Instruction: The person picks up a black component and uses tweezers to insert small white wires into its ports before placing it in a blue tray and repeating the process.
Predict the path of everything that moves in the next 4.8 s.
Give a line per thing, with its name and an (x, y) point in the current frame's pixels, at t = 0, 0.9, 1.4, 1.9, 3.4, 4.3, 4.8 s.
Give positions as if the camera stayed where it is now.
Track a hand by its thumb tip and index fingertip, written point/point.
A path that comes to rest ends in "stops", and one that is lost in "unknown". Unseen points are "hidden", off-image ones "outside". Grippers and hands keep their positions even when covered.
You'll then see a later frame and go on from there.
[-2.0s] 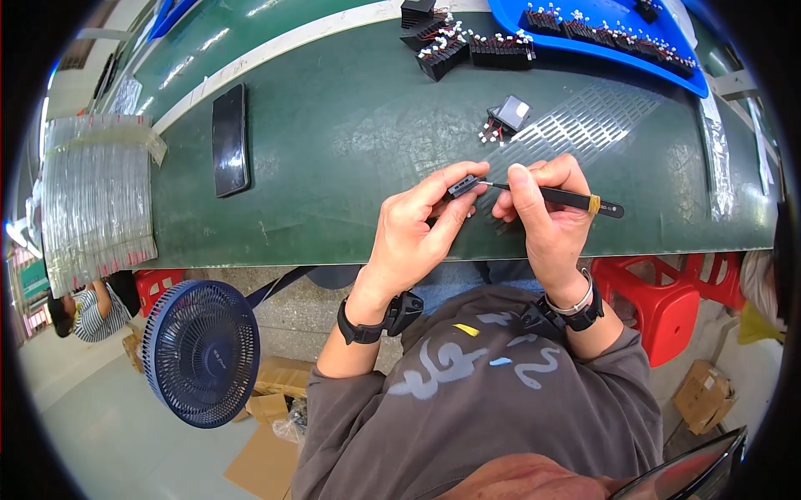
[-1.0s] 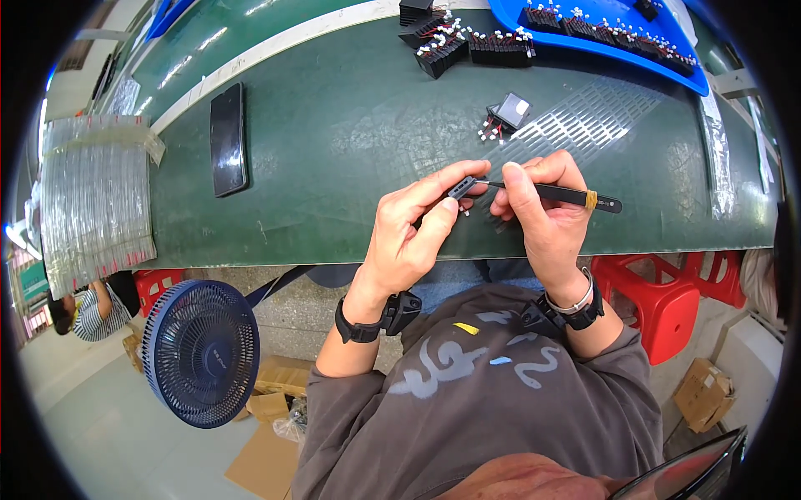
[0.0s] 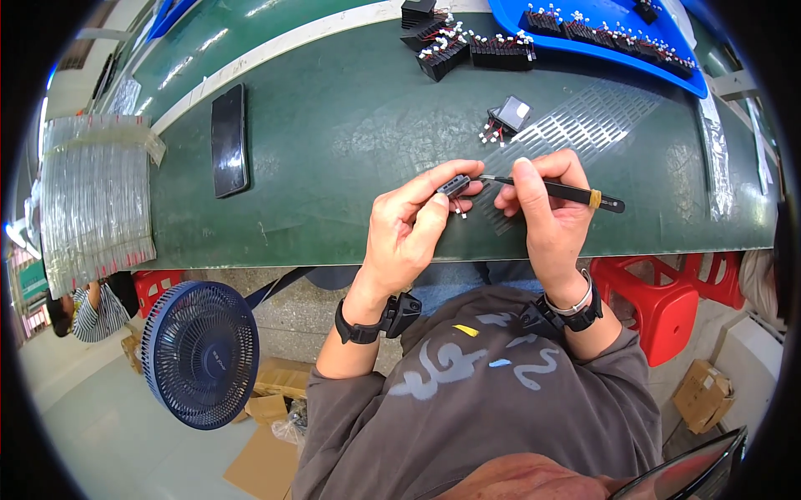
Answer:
black tweezers with yellow band: (559, 191) (500, 221) (539, 218) (578, 121) (586, 197) (564, 188) (563, 189)
small black wired component: (454, 187) (447, 183) (461, 174) (431, 170) (469, 188) (473, 194) (475, 198)
left hand: (444, 195)/(471, 165) (455, 192)/(439, 129) (460, 189)/(443, 125) (441, 177)/(432, 136) (466, 191)/(477, 169) unknown
right hand: (517, 169)/(525, 178) (482, 210)/(468, 179) (491, 206)/(486, 188) (537, 113)/(540, 100) (553, 178)/(559, 196) (535, 165)/(544, 185) (532, 166)/(541, 185)

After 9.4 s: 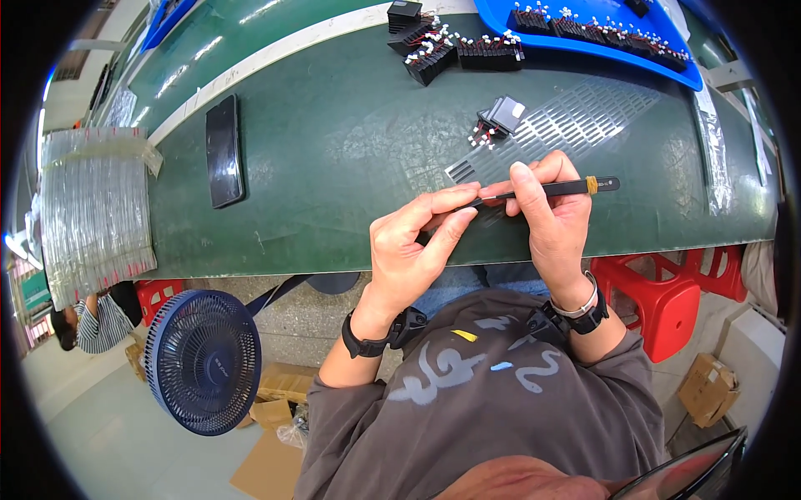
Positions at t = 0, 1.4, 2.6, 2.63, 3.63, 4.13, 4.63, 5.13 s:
black tweezers with yellow band: hidden (534, 210) (583, 210) (583, 210) (616, 214) (596, 235) (620, 213) (593, 217)
small black wired component: (468, 205) (466, 207) (491, 118) (489, 118) (541, 181) (540, 201) (499, 137) (483, 100)
left hand: (466, 216)/(467, 191) (455, 205)/(466, 191) (500, 130)/(492, 82) (499, 132)/(490, 87) (541, 185)/(556, 178) (545, 210)/(553, 205) (502, 148)/(499, 131) (482, 100)/(472, 95)

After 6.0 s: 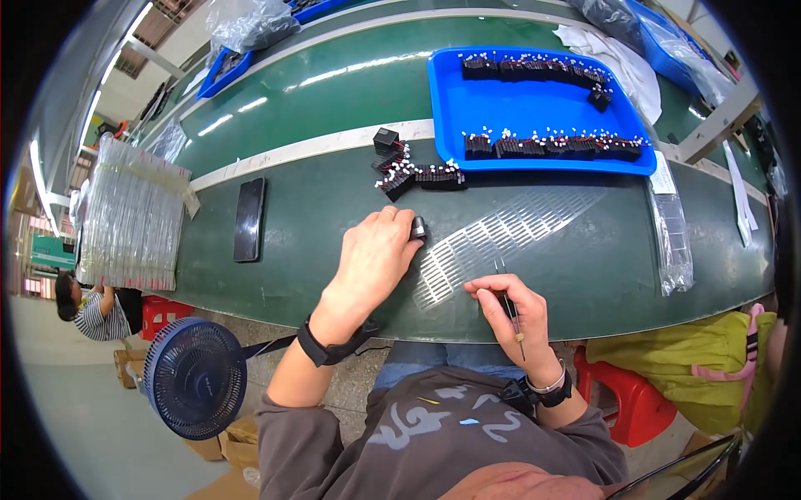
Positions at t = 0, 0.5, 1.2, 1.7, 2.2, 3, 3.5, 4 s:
black tweezers with yellow band: (512, 312) (503, 319) (500, 324) (500, 333) (512, 319) (492, 298) (490, 299) (490, 309)
small pile of black wired components: (417, 230) (428, 240) (566, 85) (596, 99) (589, 94) (589, 94) (589, 94) hidden
stack of black slotted components: (387, 141) (387, 141) (387, 141) (387, 141) (387, 141) (321, 138) (428, 310) (441, 277)
left hand: (415, 242)/(410, 218) (417, 247)/(432, 221) (562, 96)/(568, 84) (597, 112)/(598, 93) (445, 45)/(440, 37) (331, 151)/(330, 127) (409, 309)/(429, 287) (453, 298)/(443, 252)
right hand: (483, 293)/(479, 285) (478, 299)/(474, 290) (471, 308)/(473, 297) (472, 319)/(470, 309) (482, 309)/(476, 302) (472, 290)/(467, 280) (449, 309)/(452, 305) (454, 305)/(468, 298)

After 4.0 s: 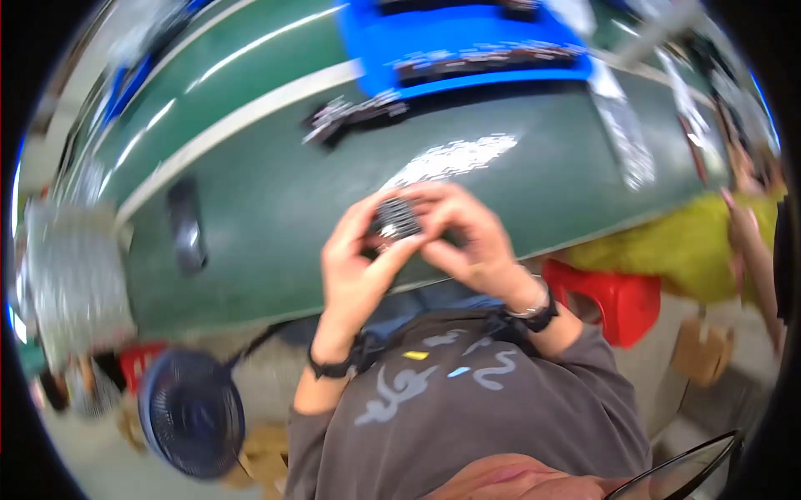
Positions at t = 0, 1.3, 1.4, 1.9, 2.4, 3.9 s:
black tweezers with yellow band: (458, 237) (456, 206) (442, 193) (411, 185) (413, 185) (425, 193)
stack of black slotted components: (396, 220) (320, 250) (328, 248) (336, 209) (341, 206) (351, 231)
left hand: (414, 238)/(389, 194) (351, 255)/(337, 231) (352, 252)/(340, 228) (363, 219)/(356, 207) (364, 215)/(357, 208) (360, 249)/(364, 223)
right hand: (419, 245)/(432, 234) (422, 210)/(424, 212) (398, 207)/(407, 211) (375, 196)/(394, 199) (378, 199)/(395, 202) (394, 189)/(405, 207)

